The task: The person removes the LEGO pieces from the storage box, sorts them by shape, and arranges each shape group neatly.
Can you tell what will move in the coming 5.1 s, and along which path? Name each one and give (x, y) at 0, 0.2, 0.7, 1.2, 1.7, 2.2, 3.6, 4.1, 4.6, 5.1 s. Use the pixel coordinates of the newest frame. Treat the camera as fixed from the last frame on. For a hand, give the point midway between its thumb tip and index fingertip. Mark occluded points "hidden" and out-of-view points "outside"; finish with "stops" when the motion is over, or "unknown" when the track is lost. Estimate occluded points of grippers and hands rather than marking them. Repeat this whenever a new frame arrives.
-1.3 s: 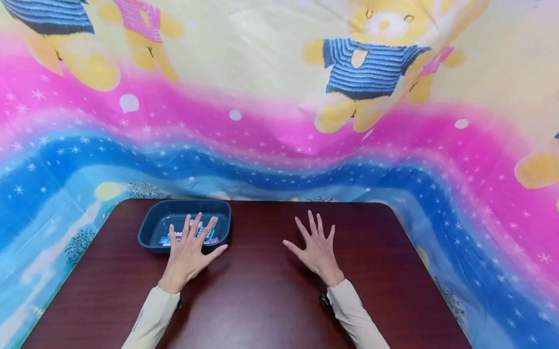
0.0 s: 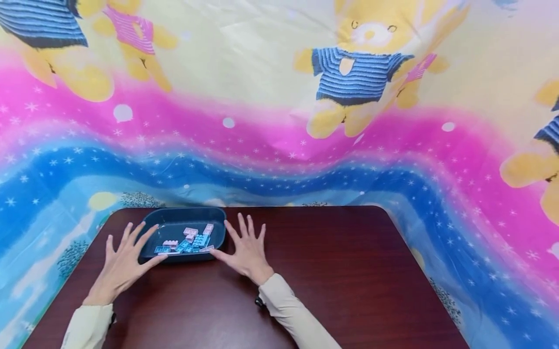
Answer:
dark blue storage box: (182, 234) (182, 234) (182, 234) (182, 234) (181, 233) (185, 234) (221, 238) stops
right hand: (221, 236) (206, 237) (192, 241) (198, 236) (200, 237) (204, 239) (243, 242) (246, 237) (240, 228) (230, 231)

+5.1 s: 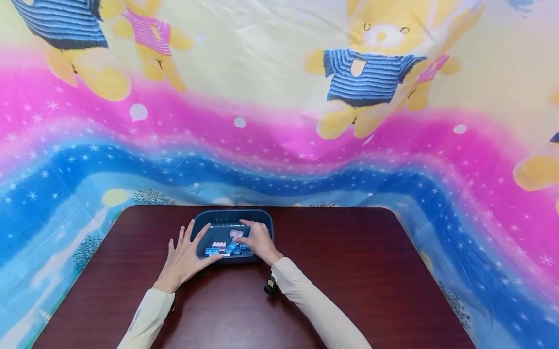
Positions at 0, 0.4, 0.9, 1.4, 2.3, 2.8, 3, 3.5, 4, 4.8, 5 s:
pink LEGO brick: (219, 245) (219, 245) (217, 245) (216, 246) (215, 248) (218, 241) (222, 236) (243, 222) (273, 215) (285, 229) (285, 230)
right hand: (239, 230) (226, 235) (219, 240) (218, 245) (216, 248) (218, 242) (222, 237) (243, 222) (273, 214) (286, 228) (286, 229)

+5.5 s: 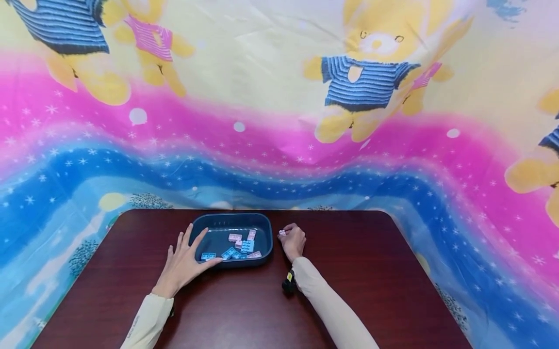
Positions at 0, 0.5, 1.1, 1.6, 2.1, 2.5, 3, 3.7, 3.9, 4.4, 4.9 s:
right hand: (283, 233) (280, 220) (259, 216) (244, 226) (237, 233) (235, 236) (235, 236) (236, 233) (236, 233) (236, 233) (240, 231)

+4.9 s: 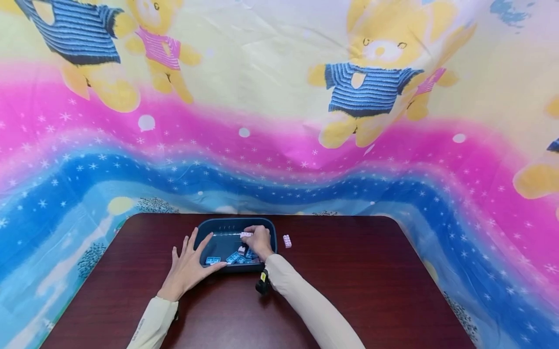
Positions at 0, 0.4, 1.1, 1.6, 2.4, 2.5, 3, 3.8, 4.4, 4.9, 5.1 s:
pink LEGO brick: (246, 235) (249, 233) (262, 223) (283, 224) (297, 236) (297, 236) (296, 236) hidden hidden (297, 239) (297, 239)
right hand: (244, 235) (248, 235) (262, 221) (283, 223) (297, 236) (297, 236) (297, 237) (295, 226) (280, 218) (262, 221) (252, 225)

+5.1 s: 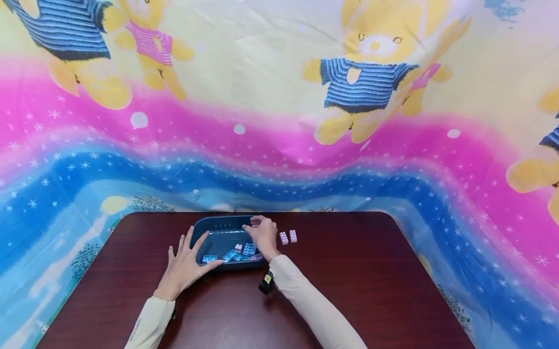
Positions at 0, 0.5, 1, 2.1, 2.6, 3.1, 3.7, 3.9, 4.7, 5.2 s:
right hand: (248, 223) (227, 239) (216, 250) (210, 262) (210, 259) (208, 260) (207, 262) (207, 264) (210, 264) (217, 254)

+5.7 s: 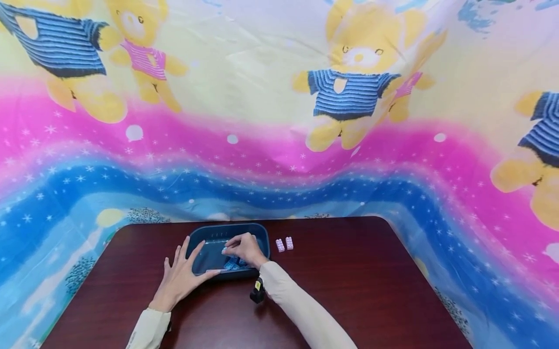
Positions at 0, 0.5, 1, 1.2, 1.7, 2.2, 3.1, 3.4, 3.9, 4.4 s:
blue LEGO brick: (224, 251) (237, 238) (258, 229) (269, 227) (294, 232) (299, 237) (300, 242) stops
right hand: (225, 251) (238, 239) (259, 229) (270, 226) (295, 232) (301, 238) (303, 235) (299, 229) (280, 224) (256, 226)

